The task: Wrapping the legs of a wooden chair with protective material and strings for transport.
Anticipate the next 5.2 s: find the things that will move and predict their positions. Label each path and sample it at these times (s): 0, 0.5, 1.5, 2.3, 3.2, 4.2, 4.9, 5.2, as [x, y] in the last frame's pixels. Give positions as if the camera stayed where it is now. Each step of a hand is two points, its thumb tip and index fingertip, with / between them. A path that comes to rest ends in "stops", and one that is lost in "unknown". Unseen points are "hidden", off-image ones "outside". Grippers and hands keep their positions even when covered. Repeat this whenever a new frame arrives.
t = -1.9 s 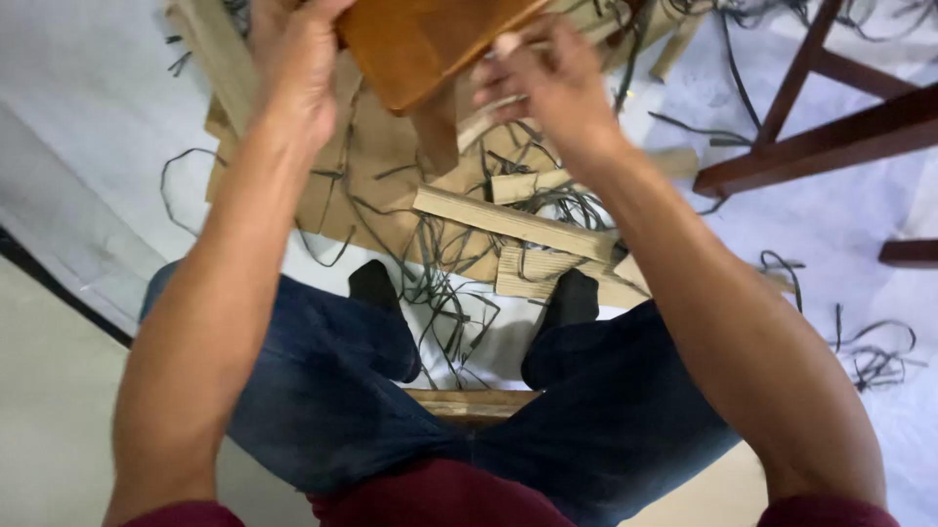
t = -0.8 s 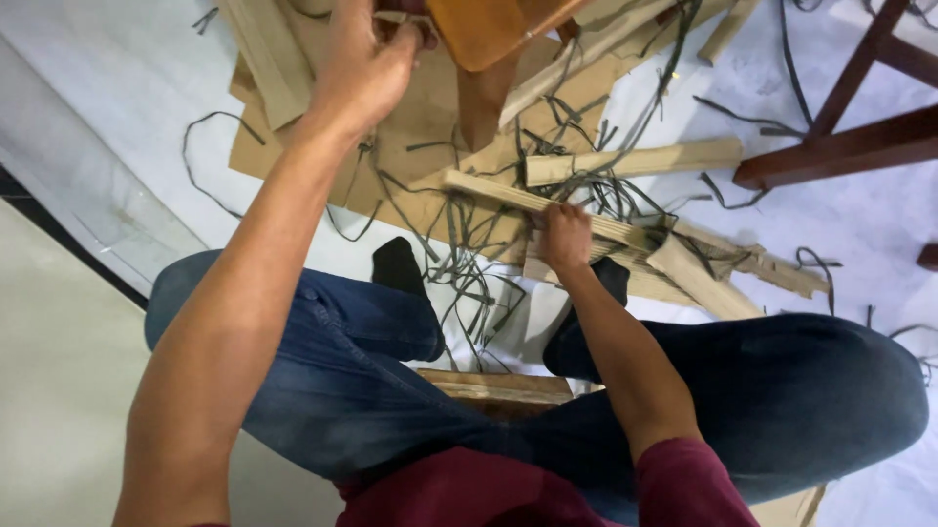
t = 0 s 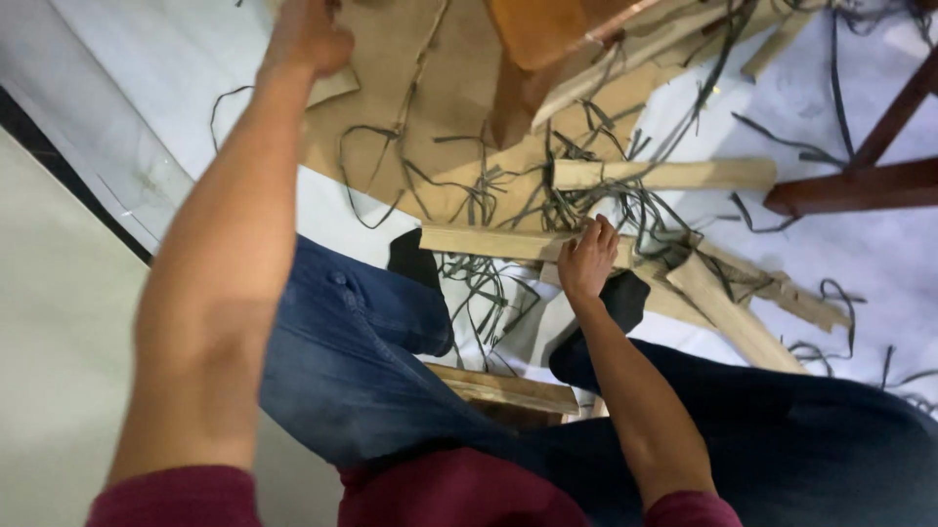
long narrow corrugated cardboard strip: [525, 244] [540, 247] [487, 291] stops
wide folded cardboard wrapping piece: [331, 83] outside hidden [378, 194] [411, 117] [411, 120] [404, 227] [426, 222]
dark tying string: hidden hidden hidden hidden hidden [594, 163] [526, 97] [527, 97]
left hand: [346, 36]/[336, 11] [386, 76]/[390, 78] outside [462, 98]/[440, 48] [553, 74]/outside [544, 81]/[495, 10] [535, 85]/[493, 12] [471, 30]/[489, 27]
right hand: [574, 243]/[584, 225] [533, 263]/[545, 239] [571, 156]/[561, 143] [536, 128]/[539, 113] [498, 178]/[500, 169] [611, 123]/[609, 130] [527, 92]/[533, 50] [541, 95]/[535, 81]

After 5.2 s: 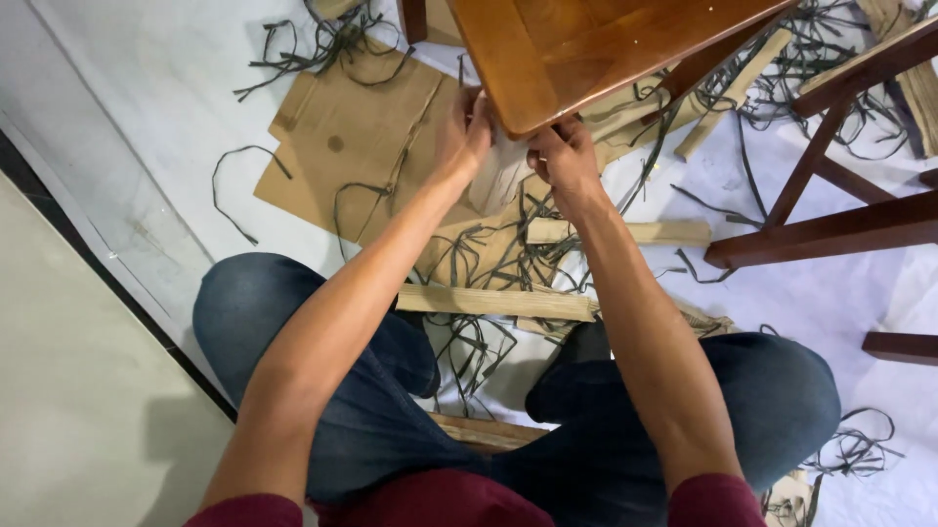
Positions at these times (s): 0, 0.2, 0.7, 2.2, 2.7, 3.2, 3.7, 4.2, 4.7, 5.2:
wide folded cardboard wrapping piece: [501, 168] [499, 175] [509, 181] [523, 143] stops
dark tying string: [525, 143] [521, 150] [522, 165] [505, 146] [502, 162] [504, 151] [511, 171] [506, 152] [515, 148] [514, 147]
left hand: [484, 94]/[494, 95] [489, 85]/[495, 104] [476, 105]/[476, 112] [493, 144]/[498, 134] [505, 163]/[519, 154] [499, 160]/[498, 153] [519, 187]/[522, 186] [490, 145]/[498, 134] [513, 142]/[504, 153] [495, 137]/[496, 149]
right hand: [537, 140]/[532, 131] [535, 143]/[532, 137] [529, 143]/[531, 131] [508, 163]/[508, 162] [497, 170]/[494, 174] [521, 150]/[515, 146] [514, 159]/[505, 150] [514, 158]/[507, 150] [526, 158]/[517, 156] [541, 159]/[529, 154]

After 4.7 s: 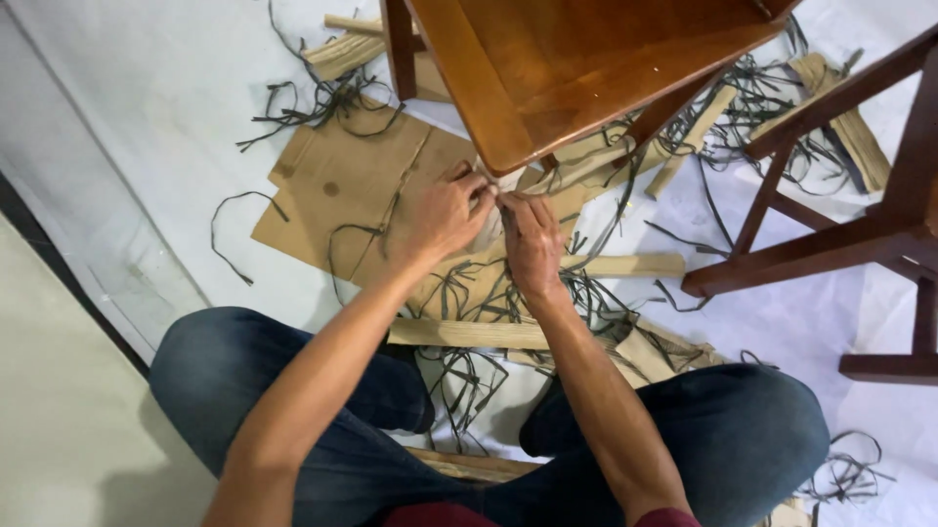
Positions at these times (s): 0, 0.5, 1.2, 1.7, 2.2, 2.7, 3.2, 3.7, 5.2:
left hand: [493, 188]/[485, 198] [476, 184]/[477, 194] [436, 167]/[448, 175] [470, 174]/[471, 189] [477, 193]/[473, 194] [480, 192]/[479, 194] [484, 198]/[482, 199] [483, 203]/[473, 196] [446, 292]/[442, 278]
right hand: [506, 203]/[497, 201] [519, 204]/[508, 199] [495, 189]/[523, 177] [503, 195]/[494, 199] [505, 194]/[492, 198] [480, 210]/[470, 214] [494, 202]/[486, 210] [500, 194]/[490, 206] [489, 314]/[493, 310]

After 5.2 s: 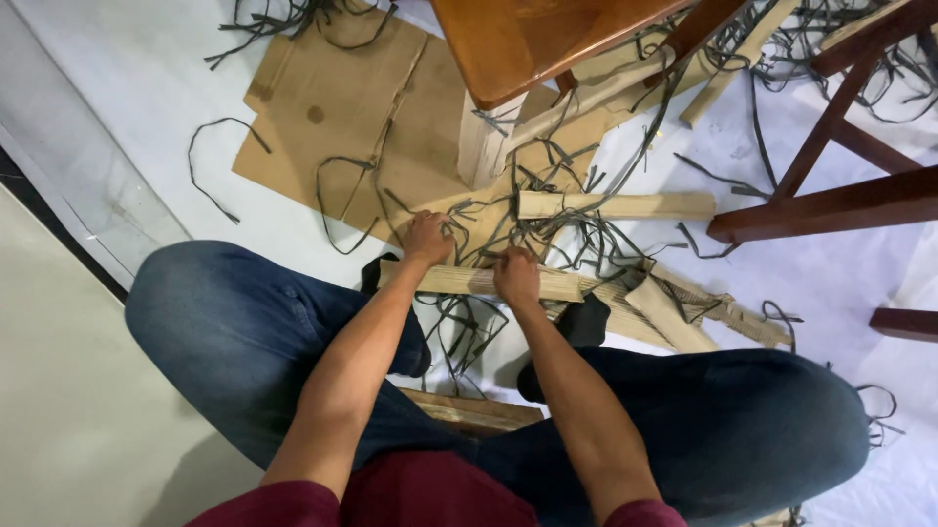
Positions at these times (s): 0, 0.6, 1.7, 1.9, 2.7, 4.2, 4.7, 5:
dark tying string: [472, 252] [482, 258] [519, 170] [541, 130] [525, 150] [499, 157] [495, 150] [498, 144]
left hand: [451, 236]/[448, 220] [455, 229]/[432, 215] [461, 158]/[463, 137] [472, 110]/[487, 57] [454, 131]/[448, 131] [499, 181]/[499, 181] [485, 158]/[498, 146] [486, 152]/[499, 142]
right hand: [497, 261]/[501, 256] [509, 277]/[506, 272] [579, 156]/[564, 169] [572, 121]/[554, 108] [546, 157]/[546, 161] [507, 151]/[499, 140] [500, 156]/[487, 149] [505, 158]/[494, 150]

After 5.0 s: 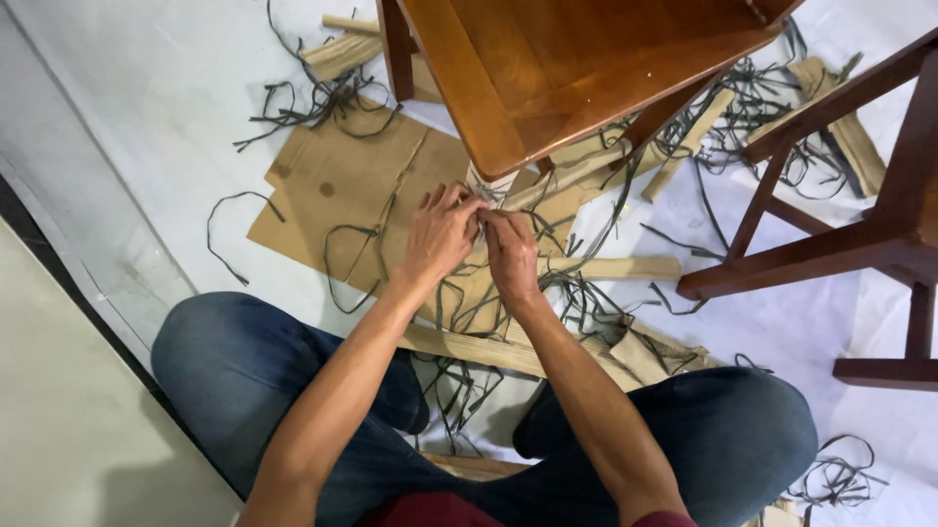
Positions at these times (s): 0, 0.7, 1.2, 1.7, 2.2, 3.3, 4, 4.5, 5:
left hand: [473, 216]/[483, 209] [479, 211]/[472, 222] [481, 213]/[475, 224] [440, 188]/[439, 198] [432, 182]/[444, 190] [476, 205]/[473, 207] stops
right hand: [488, 220]/[479, 214] [484, 224]/[487, 223] [490, 222]/[491, 221] [510, 212]/[509, 213] [491, 210]/[493, 209] [490, 216]/[484, 216] [479, 221]/[473, 226] [486, 215]/[479, 214] [490, 207]/[478, 208]

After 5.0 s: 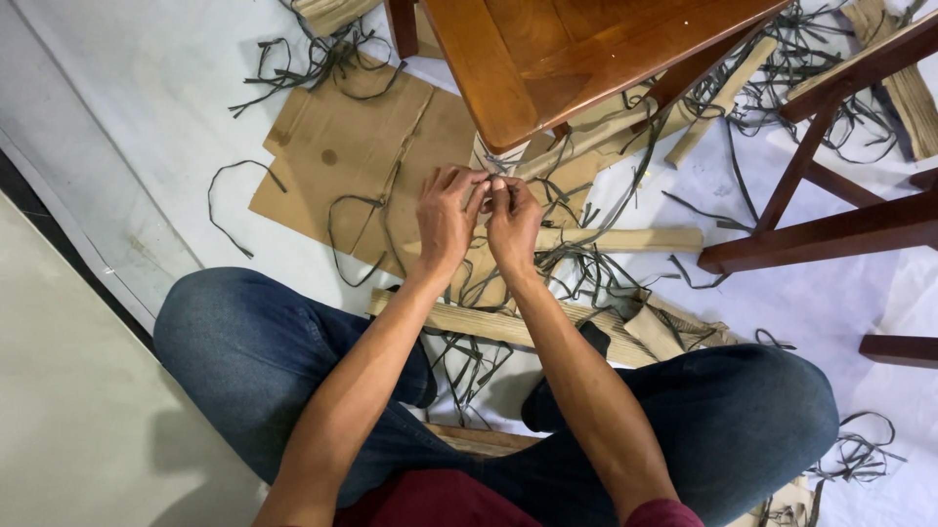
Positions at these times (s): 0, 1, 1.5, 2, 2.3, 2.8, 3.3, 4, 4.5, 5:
glossy honey-brown wooden chair: [575, 41] [575, 41] [575, 41] [575, 41] [575, 41] [578, 105] [566, 112] [562, 120] stops
dark tying string: hidden [479, 279] [501, 255] [495, 246] [527, 240] [575, 185] [578, 198] [539, 215] [519, 230] [480, 244]
left hand: [489, 185]/[488, 179] [461, 274]/[453, 256] [479, 248]/[472, 234] [488, 224]/[486, 207] [484, 146]/[491, 159] [503, 130]/[509, 151] [496, 156]/[503, 179] [475, 197]/[481, 170] [480, 199]/[474, 207] [457, 229]/[460, 241]
right hand: [502, 181]/[490, 182] [497, 305]/[499, 303] [523, 288]/[524, 278] [495, 264]/[483, 269] [540, 253]/[535, 263] [622, 117]/[607, 121] [637, 141]/[598, 141] [544, 207]/[535, 202] [538, 213]/[538, 219] [512, 251]/[499, 235]

